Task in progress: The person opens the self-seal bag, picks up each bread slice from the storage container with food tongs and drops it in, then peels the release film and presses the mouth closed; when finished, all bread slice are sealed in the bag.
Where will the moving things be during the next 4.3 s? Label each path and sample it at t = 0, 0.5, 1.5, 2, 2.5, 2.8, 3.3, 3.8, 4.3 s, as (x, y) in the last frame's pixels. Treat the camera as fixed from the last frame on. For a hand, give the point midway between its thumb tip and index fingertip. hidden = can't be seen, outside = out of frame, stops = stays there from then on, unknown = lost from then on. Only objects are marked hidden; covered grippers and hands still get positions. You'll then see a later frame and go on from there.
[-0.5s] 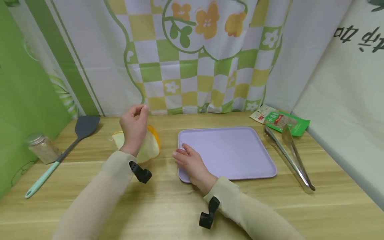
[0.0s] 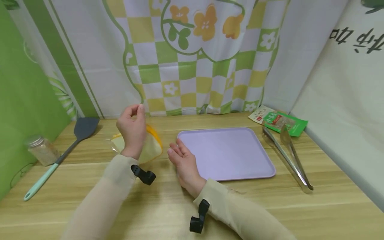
clear self-seal bag with bread slices: (140, 144) (146, 143) (178, 140) (188, 139) (190, 147) (194, 142) (196, 151) (199, 151) (200, 152)
left hand: (146, 106) (145, 105) (159, 110) (154, 111) (158, 113) (161, 116) (164, 121) (164, 123) (163, 126)
right hand: (177, 143) (182, 135) (200, 106) (215, 102) (218, 112) (224, 113) (230, 120) (235, 119) (239, 121)

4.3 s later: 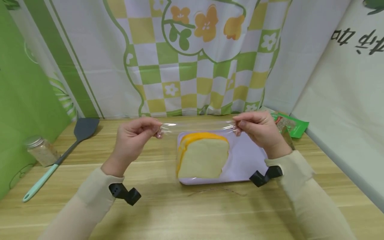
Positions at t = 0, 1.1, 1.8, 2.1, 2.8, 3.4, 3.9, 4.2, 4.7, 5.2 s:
clear self-seal bag with bread slices: (200, 154) (200, 155) (199, 151) (194, 150) (186, 156) (181, 151) (183, 151) (182, 148) (156, 153) (151, 154)
left hand: (164, 128) (164, 136) (174, 128) (178, 123) (176, 126) (171, 122) (158, 124) (148, 128) (116, 125) (126, 122)
right hand: (240, 122) (236, 129) (236, 127) (226, 125) (188, 138) (208, 140) (219, 135) (217, 128) (189, 128) (179, 130)

